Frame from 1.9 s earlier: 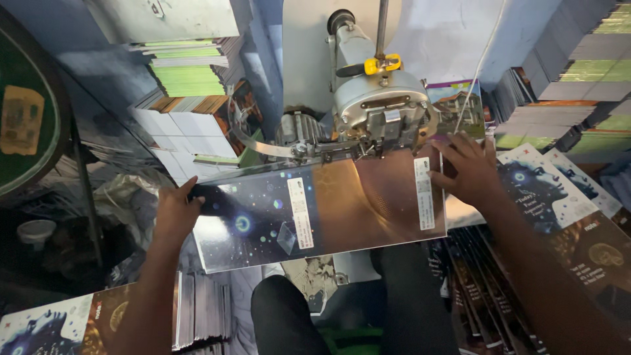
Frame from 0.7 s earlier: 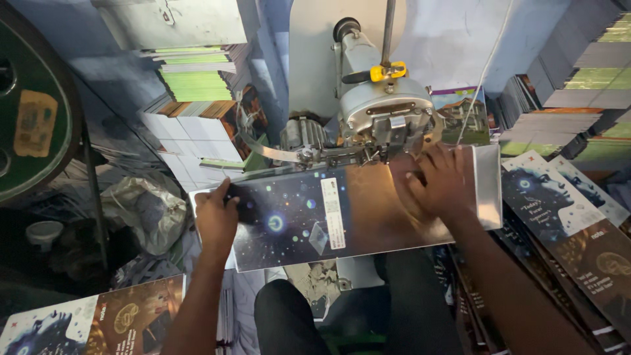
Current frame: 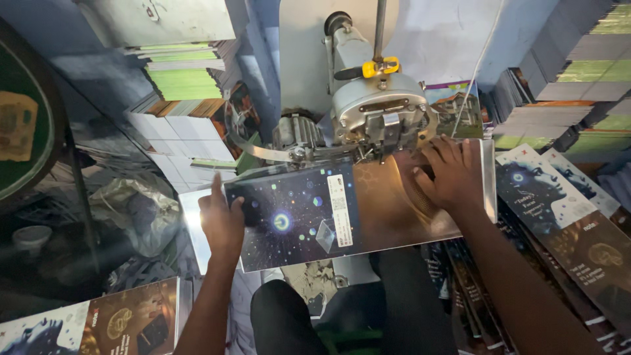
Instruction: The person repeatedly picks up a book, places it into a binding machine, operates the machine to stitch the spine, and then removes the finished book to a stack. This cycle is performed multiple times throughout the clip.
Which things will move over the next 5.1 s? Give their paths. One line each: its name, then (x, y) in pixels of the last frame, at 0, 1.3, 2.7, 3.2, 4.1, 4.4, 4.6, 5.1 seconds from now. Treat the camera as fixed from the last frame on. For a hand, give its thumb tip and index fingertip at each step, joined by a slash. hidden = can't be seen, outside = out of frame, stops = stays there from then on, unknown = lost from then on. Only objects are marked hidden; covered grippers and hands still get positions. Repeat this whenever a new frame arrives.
long book with galaxy and brown cover: (356, 207) (384, 203) (399, 201) (400, 202) (432, 197) (442, 195) stops
left hand: (239, 199)/(217, 176) (266, 204)/(259, 186) (281, 203)/(275, 185) (284, 206)/(278, 188) (314, 217)/(310, 190) (324, 217)/(321, 189) stops
right hand: (417, 175)/(425, 147) (393, 174)/(403, 149) (405, 170)/(416, 150) (398, 171)/(416, 155) (399, 175)/(410, 161) (408, 174)/(418, 152) stops

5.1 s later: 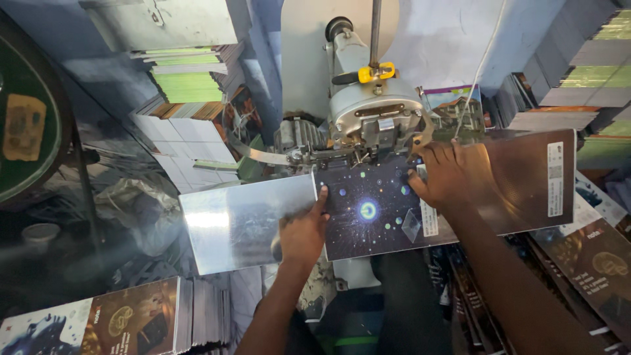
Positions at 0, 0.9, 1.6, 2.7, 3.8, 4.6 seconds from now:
long book with galaxy and brown cover: (445, 196) (463, 193) (476, 192) (485, 189) (488, 189) (531, 189)
left hand: (327, 218)/(324, 189) (341, 227)/(340, 193) (343, 229)/(351, 198) (351, 227)/(360, 194) (353, 232)/(363, 192) (362, 238)/(369, 195)
right hand: (411, 176)/(417, 154) (381, 180)/(392, 156) (397, 177)/(416, 162) (404, 173)/(420, 152) (491, 178)/(473, 136) (537, 177)/(536, 153)

